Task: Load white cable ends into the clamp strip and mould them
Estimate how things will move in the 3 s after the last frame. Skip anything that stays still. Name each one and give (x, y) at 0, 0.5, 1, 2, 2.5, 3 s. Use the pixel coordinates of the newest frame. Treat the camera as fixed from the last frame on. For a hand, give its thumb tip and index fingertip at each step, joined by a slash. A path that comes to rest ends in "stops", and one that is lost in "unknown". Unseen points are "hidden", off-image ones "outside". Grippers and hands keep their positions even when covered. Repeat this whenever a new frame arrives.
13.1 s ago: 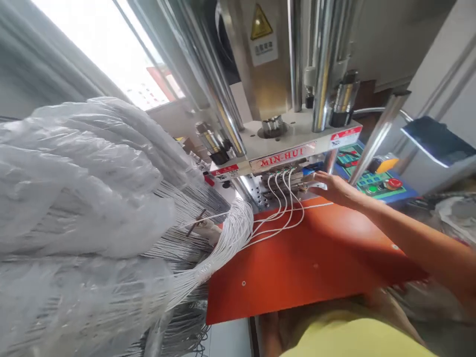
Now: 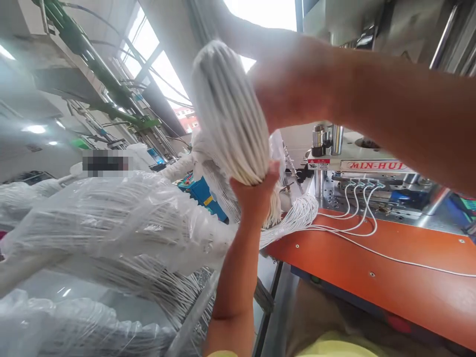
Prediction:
large bundle of white cables: (237, 134) (328, 207) (339, 254) (351, 271) (344, 266) (344, 266)
metal clamp strip: (364, 185) (364, 185) (364, 185) (364, 185) (355, 182) (355, 184)
few white cables with moulded ends: (356, 210) (356, 210) (356, 210) (356, 210) (356, 210) (370, 163)
left hand: (277, 155)/(271, 164) (314, 182)/(321, 190) (352, 252)/(358, 244) (331, 236)/(332, 252) (348, 188)/(343, 190) (345, 190)/(345, 189)
right hand: (232, 25)/(218, 110) (384, 248)/(343, 204) (422, 290)/(398, 260) (400, 295)/(374, 247) (361, 175)/(362, 171) (364, 189)/(358, 193)

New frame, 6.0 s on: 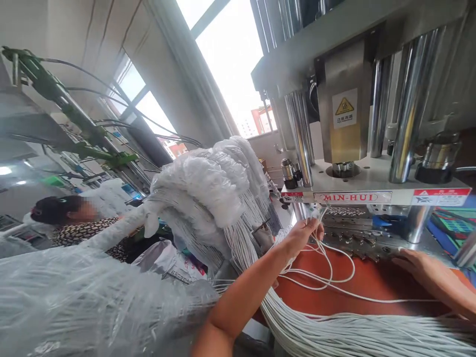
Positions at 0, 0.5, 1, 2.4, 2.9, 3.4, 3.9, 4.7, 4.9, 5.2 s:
few white cables with moulded ends: (321, 253) (302, 231) (323, 249) hidden (278, 230) (290, 240) hidden hidden hidden hidden
single white cable: (346, 278) (319, 246) (355, 288) (305, 252) (309, 253) (311, 254) (320, 270) (332, 280) (336, 283) (336, 286)
left hand: (320, 218)/(324, 235) (303, 196)/(307, 212) (328, 218)/(333, 227) (340, 210)/(329, 218) (329, 199)/(327, 207) (382, 264)/(373, 278) (391, 296)/(366, 316) (377, 309)/(381, 308) (372, 303)/(372, 307) (367, 306)/(370, 314)

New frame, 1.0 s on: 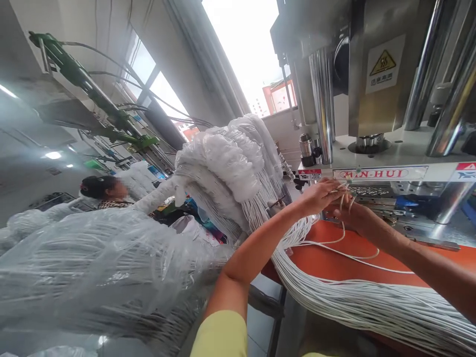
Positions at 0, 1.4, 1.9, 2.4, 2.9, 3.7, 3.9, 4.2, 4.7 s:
few white cables with moulded ends: (338, 220) hidden (292, 205) (303, 213) hidden hidden hidden hidden hidden
single white cable: (368, 255) (329, 225) (324, 229) (320, 232) (315, 248) (329, 262) (334, 265) (334, 267) (341, 254)
left hand: (346, 192)/(350, 201) (361, 183)/(348, 190) (349, 173)/(345, 182) (400, 236)/(388, 249) (405, 264)/(376, 279) (388, 274)/(391, 274) (383, 269)/(382, 273) (378, 272)/(380, 278) (375, 267)/(378, 270)

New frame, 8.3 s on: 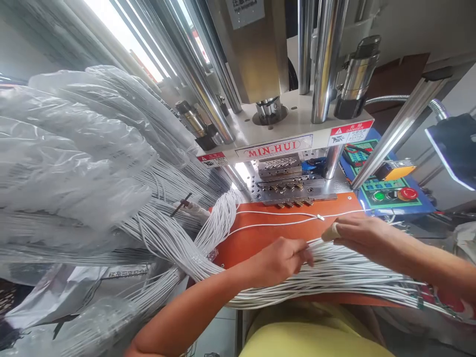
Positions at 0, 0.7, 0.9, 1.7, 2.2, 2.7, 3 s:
metal clamp strip: (300, 202) (300, 202) (300, 202) (291, 200) (296, 217) (304, 219) (304, 219)
few white cables with bare connectors: (312, 243) (292, 246) (293, 249) (278, 237) (291, 242) (297, 248) (298, 250)
left hand: (314, 253)/(313, 268) (297, 251)/(298, 253) (299, 255)/(299, 253) (285, 231)/(287, 231) (296, 242)/(304, 241) (302, 245)/(308, 245) (302, 247)/(310, 243)
right hand: (328, 244)/(330, 248) (313, 238)/(293, 222) (310, 244)/(285, 231) (322, 205)/(311, 202) (308, 235)/(311, 237) (311, 240)/(305, 231) (314, 240)/(304, 224)

